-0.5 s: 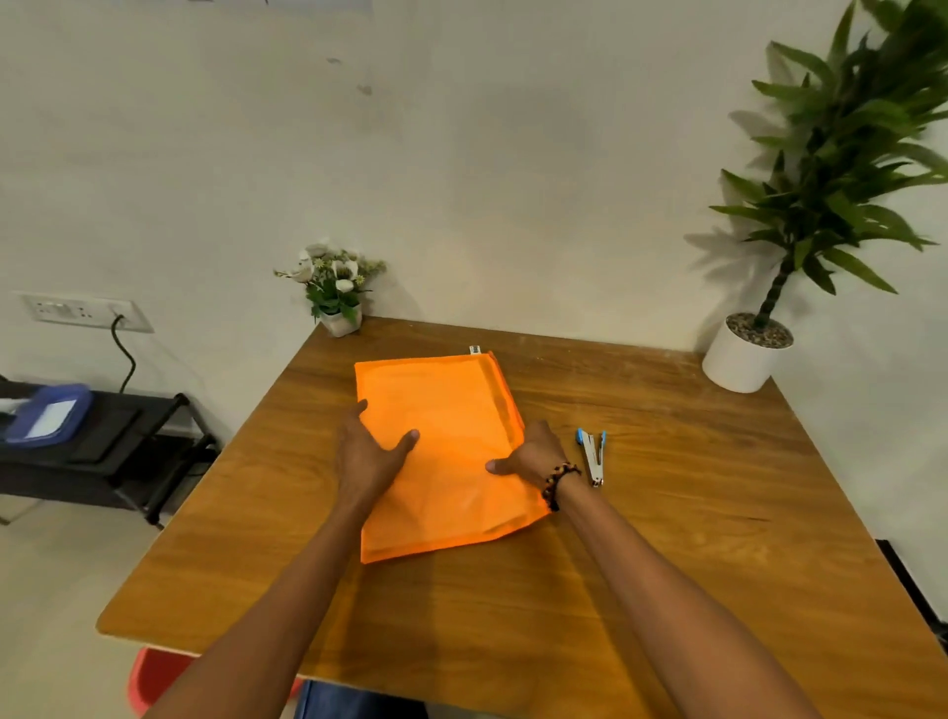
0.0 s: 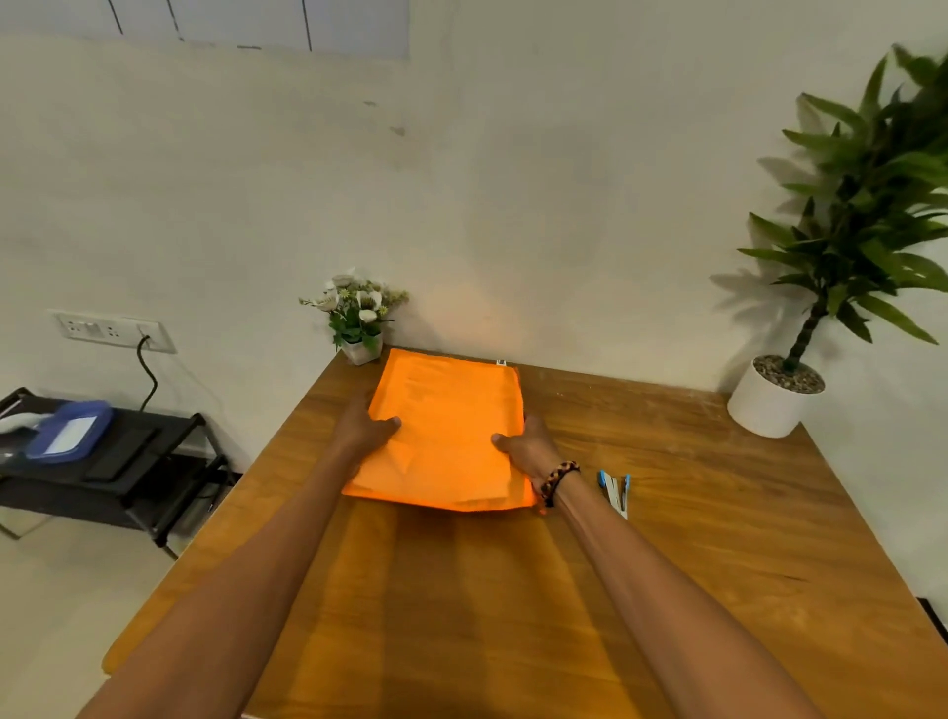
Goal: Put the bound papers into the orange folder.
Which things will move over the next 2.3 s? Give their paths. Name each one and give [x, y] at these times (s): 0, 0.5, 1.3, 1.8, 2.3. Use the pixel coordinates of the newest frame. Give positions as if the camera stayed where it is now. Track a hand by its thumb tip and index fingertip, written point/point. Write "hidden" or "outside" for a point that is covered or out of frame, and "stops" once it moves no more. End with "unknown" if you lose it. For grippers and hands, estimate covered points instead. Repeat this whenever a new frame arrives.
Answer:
orange zip folder: [447, 430] [422, 418] stops
blue and silver stapler: [616, 495] [616, 495] [511, 440] [445, 406] [377, 439]
left hand: [401, 416]/[372, 391] [409, 433]/[396, 407] [518, 439]/[510, 422] [449, 405]/[459, 411] [370, 427]/[363, 427]
right hand: [488, 433]/[514, 413] [456, 441]/[497, 414] [588, 481]/[599, 438] [453, 425]/[468, 379] [390, 450]/[394, 424]

